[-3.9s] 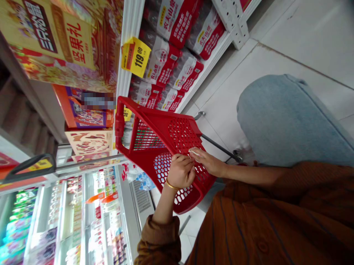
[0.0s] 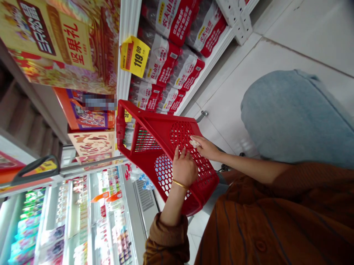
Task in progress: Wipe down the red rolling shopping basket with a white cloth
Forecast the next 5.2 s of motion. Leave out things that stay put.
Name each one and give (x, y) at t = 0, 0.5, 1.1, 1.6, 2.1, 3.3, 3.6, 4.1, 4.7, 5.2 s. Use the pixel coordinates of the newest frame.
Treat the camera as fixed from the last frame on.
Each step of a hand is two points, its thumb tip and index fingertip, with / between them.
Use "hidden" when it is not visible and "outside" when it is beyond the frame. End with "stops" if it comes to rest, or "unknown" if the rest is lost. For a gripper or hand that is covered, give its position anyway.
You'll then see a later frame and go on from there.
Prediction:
white cloth: (194, 144) (195, 153) (198, 161) (188, 147) (190, 154) (184, 149) (189, 157) (192, 158) (176, 146) (184, 157)
left hand: (196, 162)/(195, 158) (194, 162)/(193, 154) (191, 160)/(190, 154) (190, 160)/(189, 155) (188, 159)/(188, 154) (184, 162)/(186, 153) (185, 161)/(186, 153) (179, 160)/(181, 154) (178, 158)/(182, 158) (180, 160)/(182, 158)
right hand: (198, 147)/(189, 138) (201, 157)/(187, 149) (203, 165)/(191, 160) (193, 151)/(183, 140) (196, 158)/(183, 150) (191, 153)/(177, 145) (195, 159)/(181, 153) (195, 158)/(184, 157) (183, 150)/(170, 143) (191, 161)/(176, 154)

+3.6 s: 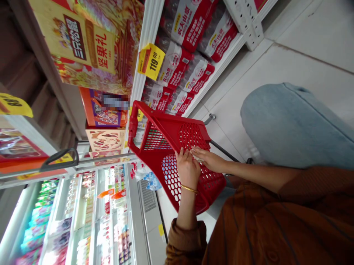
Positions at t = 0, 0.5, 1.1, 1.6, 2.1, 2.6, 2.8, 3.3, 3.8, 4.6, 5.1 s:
white cloth: (196, 157) (200, 157) (185, 145) (192, 156) (195, 159) (180, 130) (181, 133) (184, 138) (190, 148) (186, 136) (190, 143)
left hand: (193, 160)/(194, 152) (187, 158)/(190, 153) (186, 156)/(190, 157) (188, 158)/(190, 156) (184, 145)/(186, 142) (184, 146)/(186, 147) (184, 146)/(186, 148) (185, 148)/(186, 149) (186, 143)/(190, 138) (186, 144)/(185, 146) (187, 143)/(188, 141)
right hand: (203, 159)/(189, 152) (203, 158)/(192, 156) (191, 149)/(179, 142) (198, 161)/(184, 153) (201, 160)/(188, 159) (186, 135)/(176, 126) (185, 137)/(176, 130) (189, 144)/(179, 137) (194, 150)/(183, 148) (191, 140)/(181, 133) (194, 146)/(185, 142)

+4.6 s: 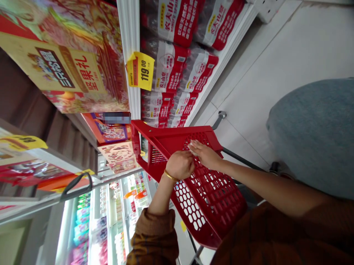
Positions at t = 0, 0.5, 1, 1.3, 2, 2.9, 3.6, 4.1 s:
white cloth: (192, 149) (198, 158) (202, 161) (203, 137) (202, 153) (207, 141) (206, 150) (206, 143)
left hand: (194, 163)/(192, 164) (194, 161)/(195, 157) (195, 162)/(197, 152) (195, 161)/(198, 154) (196, 163)/(200, 157) (197, 163)/(203, 156) (197, 163)/(202, 153) (197, 162)/(202, 153)
right hand: (199, 153)/(187, 146) (203, 161)/(192, 157) (206, 162)/(197, 162) (207, 144)/(198, 133) (208, 157)/(197, 151) (210, 143)/(202, 134) (210, 155)/(201, 148) (210, 144)/(204, 143)

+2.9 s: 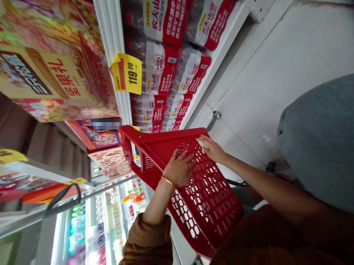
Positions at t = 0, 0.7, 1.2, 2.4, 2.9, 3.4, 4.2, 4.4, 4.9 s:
white cloth: (202, 146) (202, 155) (201, 148) (191, 130) (187, 135) (190, 146) (181, 138) (182, 142) (190, 147)
left hand: (192, 171)/(198, 162) (192, 171)/(197, 159) (192, 169)/(197, 159) (188, 159)/(190, 149) (186, 159)/(186, 147) unknown
right hand: (206, 147)/(197, 138) (206, 161)/(197, 154) (206, 149)/(199, 148) (190, 131)/(188, 124) (189, 140)/(182, 133) (193, 152)/(185, 149) (186, 143)/(175, 139) (187, 147)/(176, 144) (191, 147)/(185, 150)

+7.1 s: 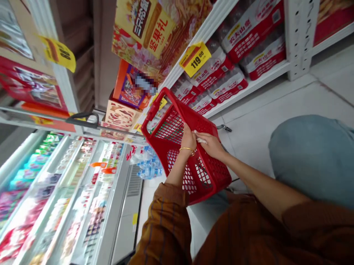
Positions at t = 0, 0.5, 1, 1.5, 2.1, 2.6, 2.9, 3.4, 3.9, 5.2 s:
red rolling shopping basket: (185, 146) (186, 143) (184, 145) (182, 148) (180, 148) (179, 149) stops
white cloth: (201, 140) (208, 142) (208, 145) (209, 162) (219, 183) (216, 185) (216, 187) (209, 186) (206, 177) (200, 171)
left hand: (193, 132)/(187, 121) (199, 129)/(195, 117) (216, 165)/(207, 147) (214, 167)/(203, 152) (212, 165)/(201, 149) (225, 198)/(205, 174) (221, 201)/(204, 176) (217, 200)/(197, 180) (213, 192)/(196, 180) (202, 188)/(192, 181)
right hand: (202, 142)/(193, 134) (210, 148)/(202, 137) (211, 153)/(204, 140) (210, 170)/(204, 158) (220, 186)/(208, 173) (214, 192)/(209, 173) (216, 197)/(211, 179) (220, 202)/(209, 192) (214, 185)/(202, 181) (203, 170)/(197, 171)

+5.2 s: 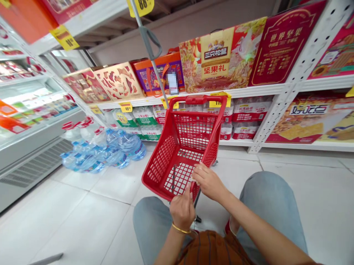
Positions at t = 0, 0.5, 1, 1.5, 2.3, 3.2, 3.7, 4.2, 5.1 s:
red rolling shopping basket: (185, 149) (188, 148) (190, 149) (195, 150) stops
white cloth: (194, 179) (190, 181) (183, 186) (176, 183) (189, 173) (181, 178) (194, 169) (185, 172) (187, 173)
left hand: (189, 196)/(189, 184) (181, 194)/(186, 183) (172, 194)/(176, 185) (174, 185)/(177, 184) (178, 184)/(178, 184) (178, 183)/(178, 183) (177, 183)/(177, 183) (167, 180)/(168, 178) (183, 180)/(183, 171)
right hand: (197, 179)/(190, 178) (193, 181)/(185, 178) (185, 190)/(177, 179) (179, 185)/(175, 180) (193, 176)/(186, 171) (187, 183)/(178, 176) (198, 174)/(189, 167) (188, 175)/(181, 169) (192, 179)/(186, 171)

